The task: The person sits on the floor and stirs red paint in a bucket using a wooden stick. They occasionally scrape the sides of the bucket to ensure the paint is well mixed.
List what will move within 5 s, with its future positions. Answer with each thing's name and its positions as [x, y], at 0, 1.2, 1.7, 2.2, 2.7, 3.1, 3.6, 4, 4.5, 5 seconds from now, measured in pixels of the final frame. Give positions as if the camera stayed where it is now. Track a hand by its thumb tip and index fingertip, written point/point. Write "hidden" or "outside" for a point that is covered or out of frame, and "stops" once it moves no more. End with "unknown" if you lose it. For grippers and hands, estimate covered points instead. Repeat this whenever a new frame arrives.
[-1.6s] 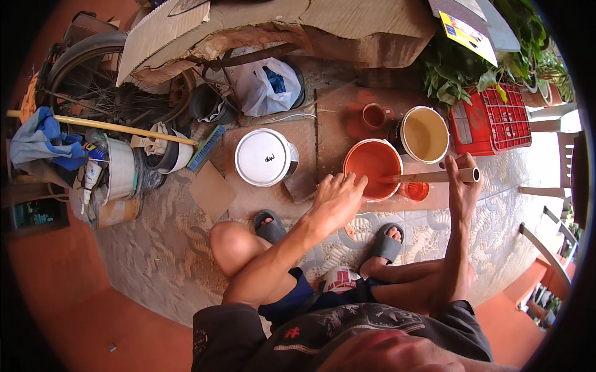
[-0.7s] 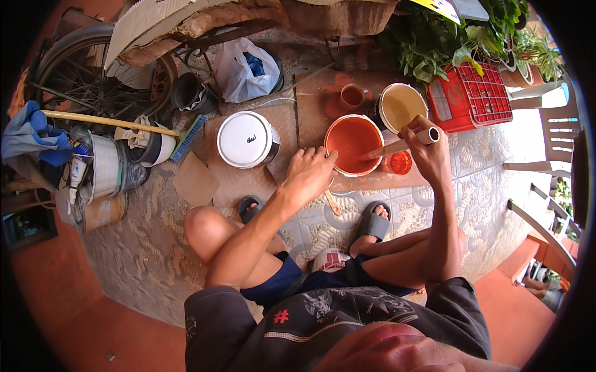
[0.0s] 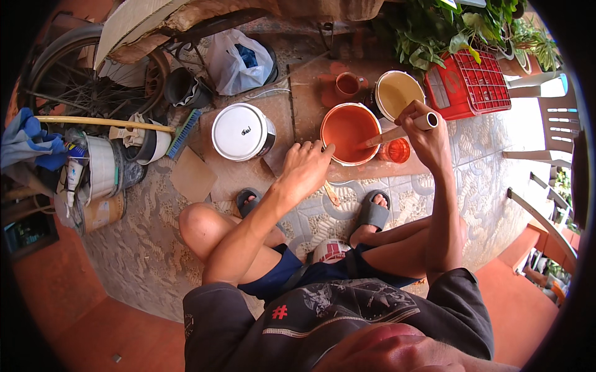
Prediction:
long tan stirring stick (hollow tube): [395, 133] [397, 135] [397, 135] [397, 136] [397, 137] [395, 137] [391, 142] [391, 141] [391, 146] [378, 138]
right hand: [404, 117]/[403, 118] [406, 119]/[405, 120] [406, 120]/[405, 121] [406, 120]/[405, 121] [406, 121]/[405, 123] [400, 123]/[404, 127] [395, 132]/[402, 134] [398, 133]/[402, 133] [396, 140]/[395, 142] [386, 145]/[386, 143]

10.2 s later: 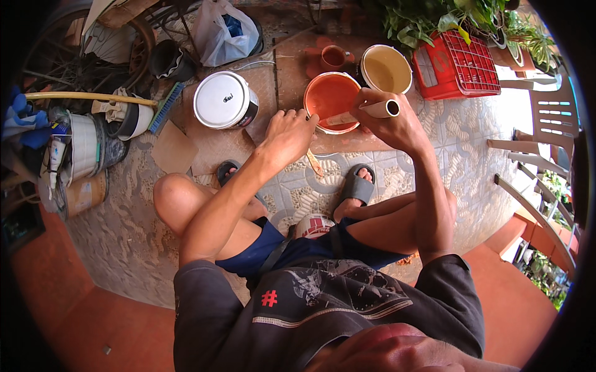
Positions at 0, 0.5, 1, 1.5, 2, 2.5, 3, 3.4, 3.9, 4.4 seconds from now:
long tan stirring stick (hollow tube): [352, 116] [355, 118] [360, 116] [362, 110] [354, 98] [345, 108] [348, 115] [351, 108] [346, 112] [359, 123]
left hand: [310, 139]/[312, 120] [311, 139]/[312, 119] [311, 137]/[312, 121] [313, 136]/[313, 121] [315, 138]/[315, 120] [325, 128]/[326, 109] [309, 119]/[308, 109] [311, 116]/[311, 111] [331, 105]/[330, 97] [333, 104]/[331, 96]
right hand: [358, 110]/[363, 111] [361, 109]/[365, 110] [365, 113]/[369, 113] [365, 111]/[371, 110] [359, 104]/[362, 100] [347, 105]/[350, 103] [352, 104]/[353, 103] [353, 95]/[356, 91] [338, 115]/[341, 111] [355, 109]/[354, 115]

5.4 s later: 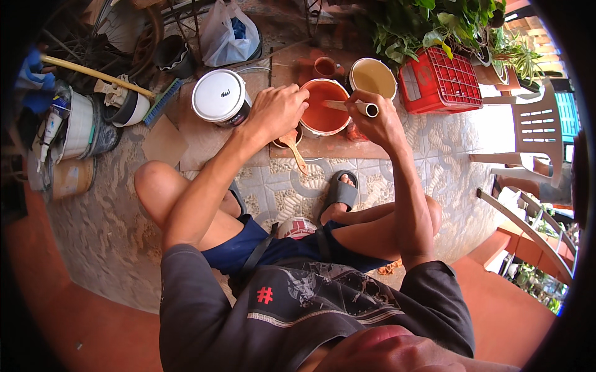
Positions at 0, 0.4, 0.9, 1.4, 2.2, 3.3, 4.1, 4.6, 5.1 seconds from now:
long tan stirring stick (hollow tube): [345, 106] [340, 113] [347, 115] [347, 113] [342, 121] [346, 117] [335, 113] [341, 113] [344, 115]
left hand: [305, 104]/[303, 98] [300, 107]/[298, 102] [298, 110]/[296, 105] [302, 112]/[300, 105] [301, 111]/[300, 103] [298, 110]/[296, 106] stops

